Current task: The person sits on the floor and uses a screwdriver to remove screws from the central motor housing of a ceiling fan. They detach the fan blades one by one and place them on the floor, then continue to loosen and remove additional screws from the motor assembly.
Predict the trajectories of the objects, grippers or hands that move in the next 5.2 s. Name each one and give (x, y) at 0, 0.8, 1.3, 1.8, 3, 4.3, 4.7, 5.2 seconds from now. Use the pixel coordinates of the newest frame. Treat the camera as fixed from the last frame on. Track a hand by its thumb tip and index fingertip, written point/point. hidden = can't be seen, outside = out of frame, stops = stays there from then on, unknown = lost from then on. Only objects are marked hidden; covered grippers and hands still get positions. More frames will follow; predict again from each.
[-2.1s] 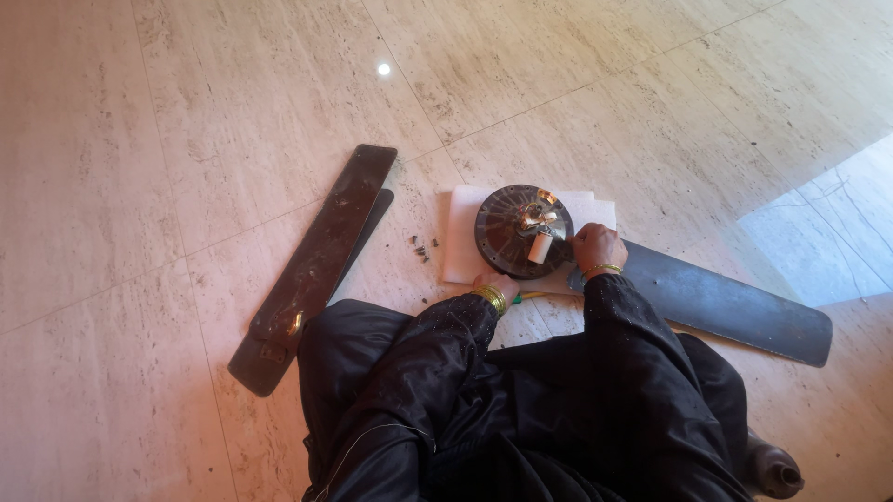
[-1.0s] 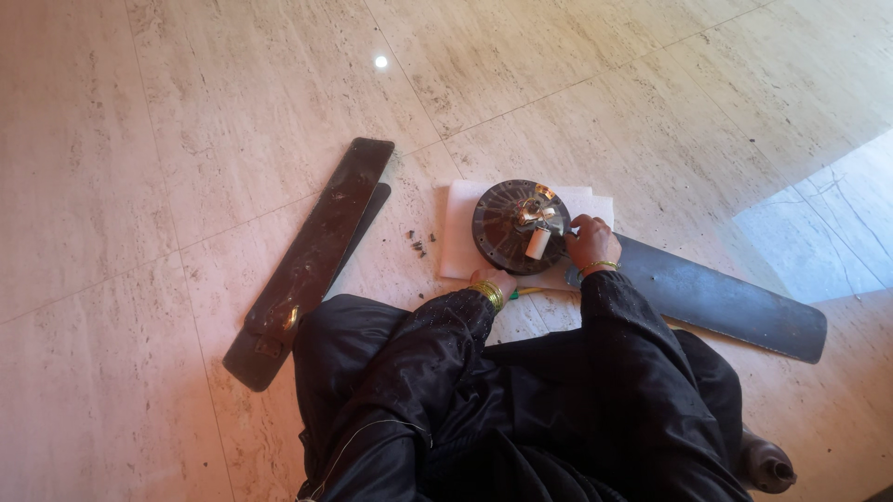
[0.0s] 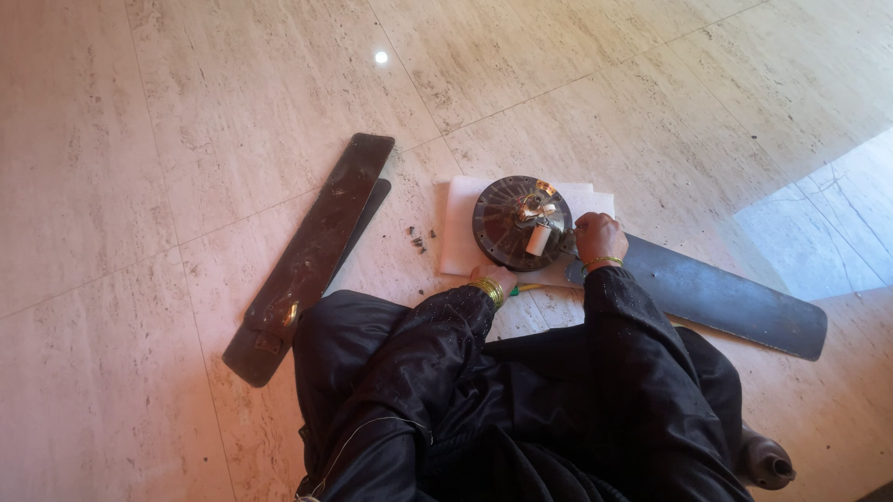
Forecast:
dark ceiling fan blade: (712, 294) (712, 294) (712, 294) (712, 294) (700, 278) (461, 127) (255, 184) (311, 236)
small metal screw: (573, 230) (519, 244) hidden hidden hidden hidden hidden hidden
left hand: (502, 286)/(503, 287) (507, 270)/(513, 250) (427, 239)/(426, 238) (424, 236)/(427, 232) (457, 213)/(453, 204) (358, 223)/(355, 220) (213, 293)/(209, 289) (259, 335)/(261, 331)
right hand: (578, 229)/(578, 225) (525, 244)/(530, 237) (586, 247)/(583, 246) (568, 259)/(567, 259) (594, 257)/(592, 261) (466, 273)/(465, 269) (466, 276)/(466, 271) (468, 286)/(467, 279)

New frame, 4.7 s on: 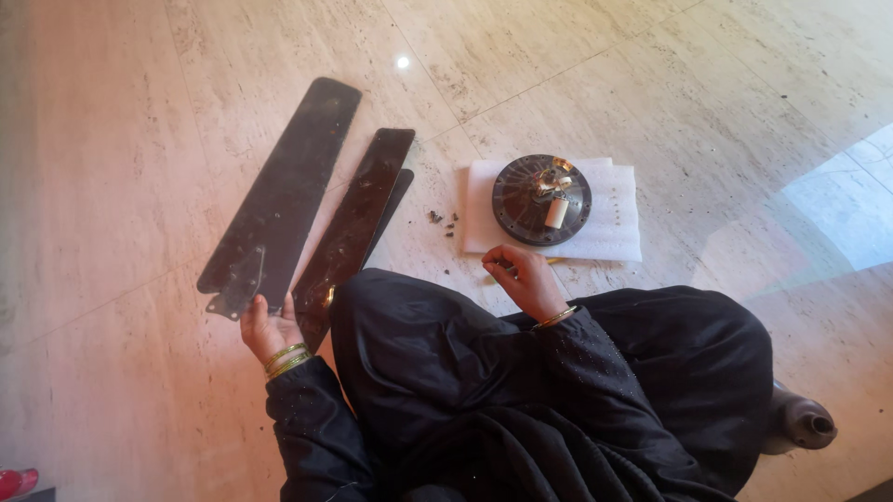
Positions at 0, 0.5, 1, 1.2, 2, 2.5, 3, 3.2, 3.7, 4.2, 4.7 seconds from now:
dark ceiling fan blade: (282, 195) (340, 238) (334, 252) stops
left hand: (257, 298)/(253, 295) (303, 333)/(304, 329) (294, 372)/(270, 384) (261, 374)/(230, 396) (340, 194)/(343, 182) (485, 244)/(487, 237) (516, 287)/(512, 252) (524, 296)/(523, 258) stops
right hand: (489, 266)/(489, 261) (492, 275)/(491, 268) (511, 273)/(511, 260) (619, 270)/(626, 246) (765, 359)/(791, 327) (594, 214)/(602, 194) (573, 210)/(573, 190) (563, 212)/(563, 187) (560, 236)/(567, 201) (527, 249)/(520, 226) (573, 211)/(566, 159)

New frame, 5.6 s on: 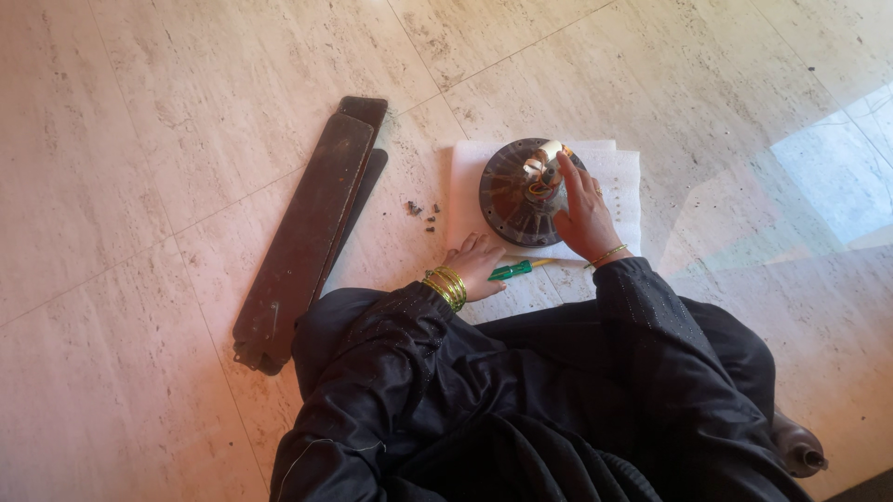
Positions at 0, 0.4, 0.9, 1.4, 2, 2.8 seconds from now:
left hand: (501, 290)/(500, 252) (501, 290)/(501, 253) (499, 289)/(499, 251) (500, 290)/(500, 253) (391, 206)/(384, 190) (424, 223)/(435, 204)
right hand: (568, 215)/(561, 155) (553, 225)/(553, 165) (528, 240)/(527, 199) (527, 237)/(529, 205) (538, 234)/(532, 217) (518, 256)/(513, 241)

